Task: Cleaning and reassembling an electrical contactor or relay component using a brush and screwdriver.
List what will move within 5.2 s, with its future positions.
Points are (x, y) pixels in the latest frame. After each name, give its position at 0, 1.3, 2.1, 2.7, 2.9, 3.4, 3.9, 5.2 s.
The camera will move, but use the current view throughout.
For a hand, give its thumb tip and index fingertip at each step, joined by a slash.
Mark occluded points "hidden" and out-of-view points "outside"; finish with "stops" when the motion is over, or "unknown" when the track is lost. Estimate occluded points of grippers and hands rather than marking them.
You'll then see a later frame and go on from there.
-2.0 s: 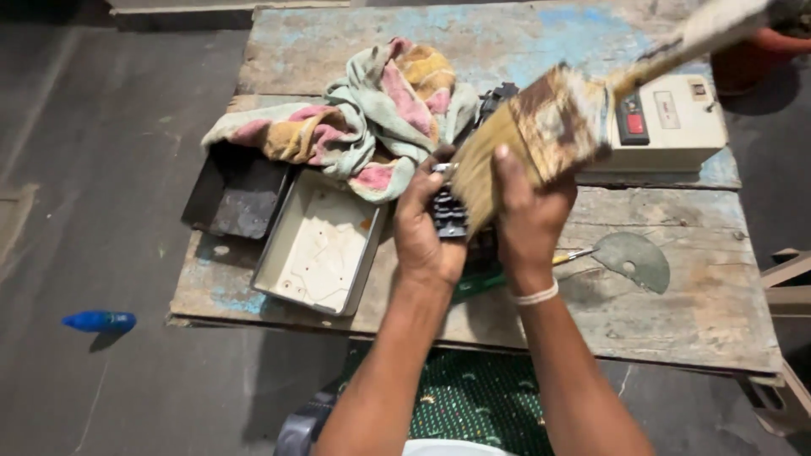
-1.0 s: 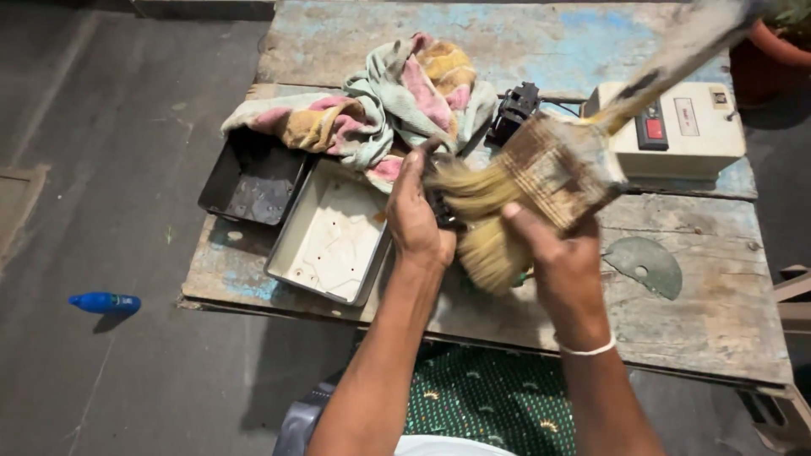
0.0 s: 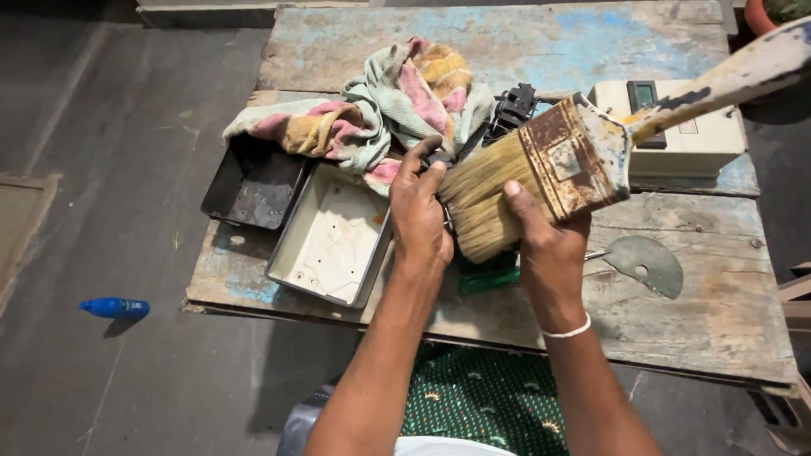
wide paint brush: (570, 158) (623, 135) (630, 123) (562, 124) (587, 150) (596, 141) (654, 111) (630, 142)
black contactor cover with metal strip: (438, 171) (460, 169) (468, 167) (462, 147) (460, 141) (454, 133) (468, 145) (477, 190)
left hand: (444, 165)/(441, 139) (447, 161)/(453, 150) (439, 163)/(443, 156) (434, 149)/(439, 140) (430, 145)/(430, 140) (414, 141)/(427, 145) (428, 150)/(435, 151) (453, 166)/(465, 166)
right hand: (514, 188)/(528, 172) (550, 155)/(593, 133) (553, 143)/(588, 129) (526, 159)/(539, 153) (534, 190)/(542, 168) (534, 184)/(540, 167) (560, 126)/(568, 134) (559, 164)/(569, 152)

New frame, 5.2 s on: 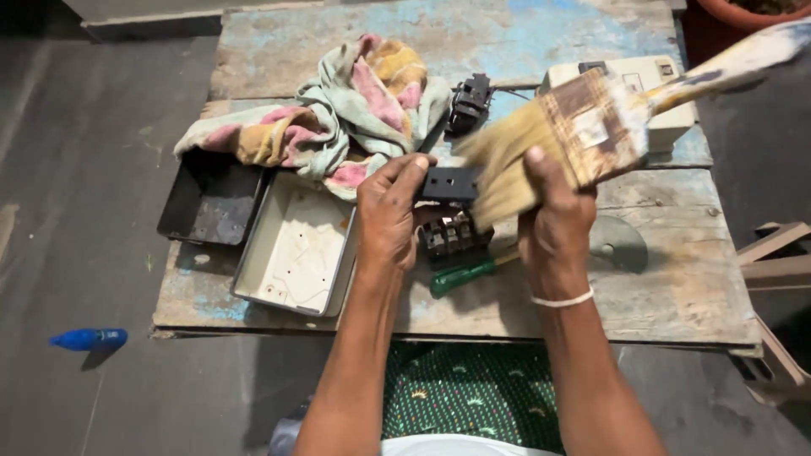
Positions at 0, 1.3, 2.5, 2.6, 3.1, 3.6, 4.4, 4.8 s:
wide paint brush: (593, 127) (572, 124) (569, 118) (618, 94) (535, 136) (529, 125) stops
black contactor cover with metal strip: (449, 185) (470, 247) (441, 201) (429, 192) (451, 197) (449, 185) (460, 213) (462, 217)
left hand: (422, 162)/(434, 162) (471, 190)/(466, 193) (454, 215)/(419, 139) (445, 204)/(430, 150) (442, 197)/(431, 156) (439, 193)/(422, 155) (434, 237)/(426, 205) (435, 244)/(432, 202)
right hand: (527, 153)/(537, 140) (527, 164)/(537, 143) (549, 167)/(555, 156) (580, 148)/(582, 152) (534, 156)/(554, 154) (467, 226)/(474, 170) (477, 229)/(472, 188) (476, 232)/(471, 195)

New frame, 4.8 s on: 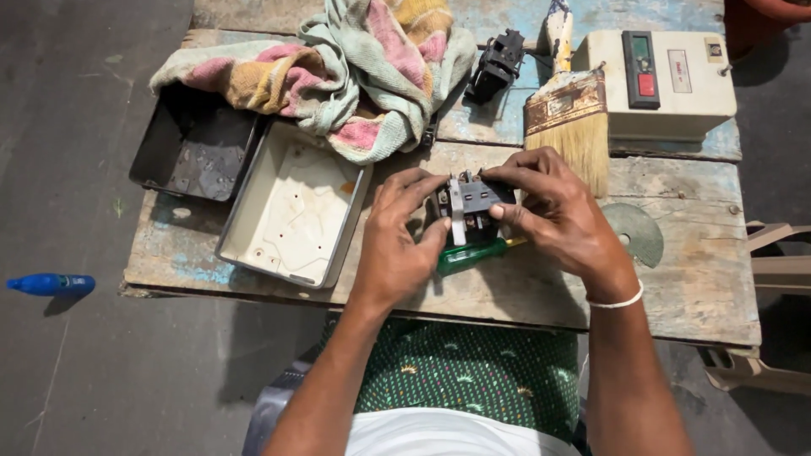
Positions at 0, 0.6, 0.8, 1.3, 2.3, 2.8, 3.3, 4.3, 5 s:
green-handled screwdriver: (497, 248) (497, 248) (497, 248) (494, 260) (513, 122) (492, 146) (437, 162) (447, 139) (460, 135)
black contactor body with terminals: (469, 225) (473, 217) (479, 212) (466, 230) (452, 239) (452, 240) (451, 242) stops
left hand: (442, 225)/(444, 177) (442, 212)/(438, 177) (444, 206)/(437, 172) (441, 215)/(436, 168) (435, 207)/(440, 187) (439, 209)/(439, 187) (441, 208)/(439, 185) (430, 214)/(430, 189) (427, 209)/(431, 185)
right hand: (489, 215)/(487, 173) (495, 212)/(498, 163) (531, 222)/(539, 219) (507, 270)/(503, 234) (553, 115)/(531, 97) (536, 141)/(510, 114) (450, 171)/(447, 109) (415, 169)/(434, 152) (417, 165)/(433, 140)

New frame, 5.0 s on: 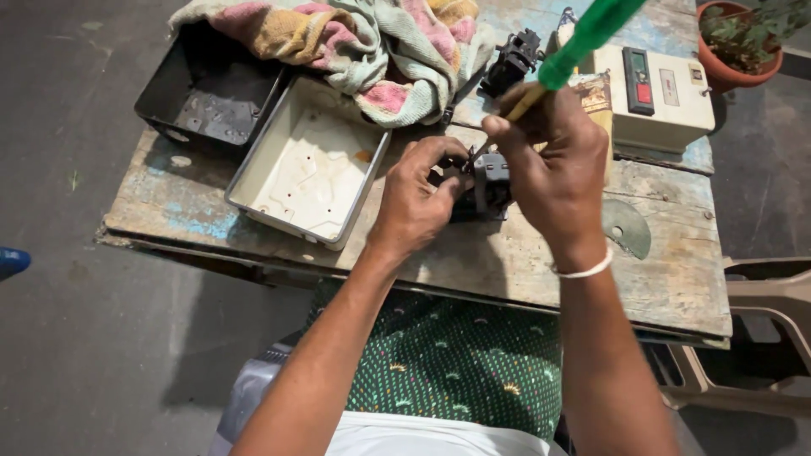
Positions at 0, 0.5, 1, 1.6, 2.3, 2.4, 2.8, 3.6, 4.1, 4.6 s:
green-handled screwdriver: (553, 73) (553, 76) (560, 79) (571, 84) (562, 74) (559, 78) (553, 71) (558, 81) (547, 75) (543, 72)
right hand: (484, 116)/(499, 98) (482, 107)/(504, 107) (504, 118)/(512, 88) (492, 112)/(510, 94) (490, 112)/(505, 102) (503, 116)/(509, 93) (492, 113)/(502, 104) (491, 117)/(493, 107) (489, 119)/(488, 113) (485, 114)/(491, 114)

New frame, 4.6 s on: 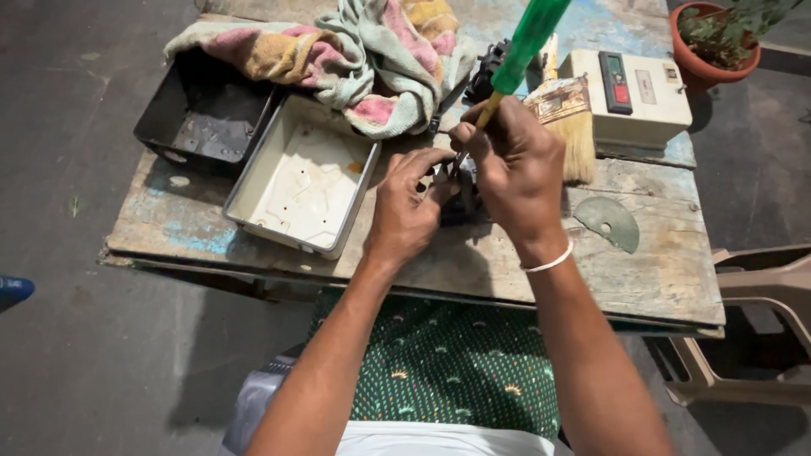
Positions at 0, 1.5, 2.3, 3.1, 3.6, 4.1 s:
green-handled screwdriver: (507, 79) (623, 80) (620, 80) (620, 75) (614, 82) (612, 82)
black contactor cover with metal strip: (466, 174) (498, 172) stops
black contactor body with terminals: (465, 204) (490, 192) stops
left hand: (447, 188)/(453, 152) (504, 197)/(507, 168) (506, 197)/(510, 165) (504, 198)/(496, 145) (500, 199)/(498, 157) (499, 200)/(497, 153)
right hand: (457, 121)/(463, 120) (556, 110)/(565, 107) (551, 107)/(564, 103) (547, 102)/(565, 98) (543, 111)/(562, 105) (550, 107)/(568, 106)

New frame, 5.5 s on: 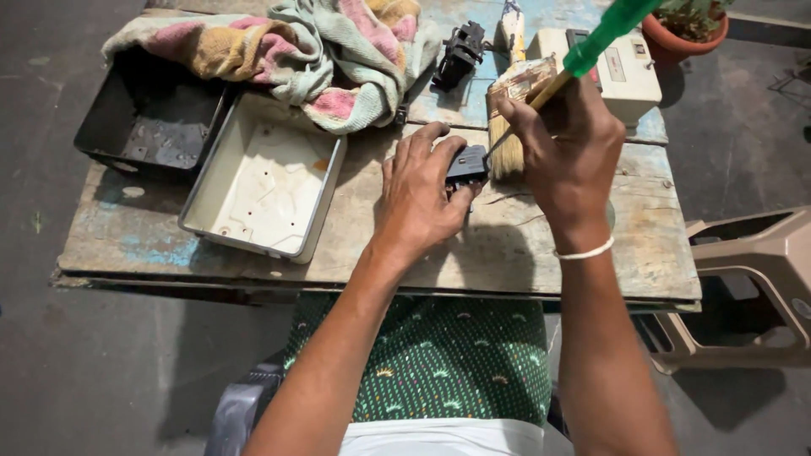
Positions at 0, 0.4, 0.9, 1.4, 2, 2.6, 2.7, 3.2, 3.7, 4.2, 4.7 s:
green-handled screwdriver: (578, 62) (583, 67) (586, 85) (577, 66) (578, 82) (556, 62) (561, 72) (572, 82) (560, 72) stops
left hand: (471, 194)/(457, 142) (471, 195)/(458, 143) (475, 197)/(459, 145) (474, 195)/(462, 144) (478, 199)/(460, 146) (476, 197)/(461, 146) (475, 196)/(462, 146) (470, 197)/(459, 146) (470, 193)/(483, 153) (468, 194)/(481, 155) (482, 156)/(489, 130)
right hand: (516, 101)/(529, 100) (514, 100)/(543, 82) (511, 101)/(521, 89) (516, 102)/(530, 102) (526, 105)/(532, 68) (510, 95)/(537, 99) (507, 103)/(528, 87) (519, 114)/(521, 95) (506, 101)/(516, 105) (504, 101)/(509, 104) (502, 101)/(523, 97)

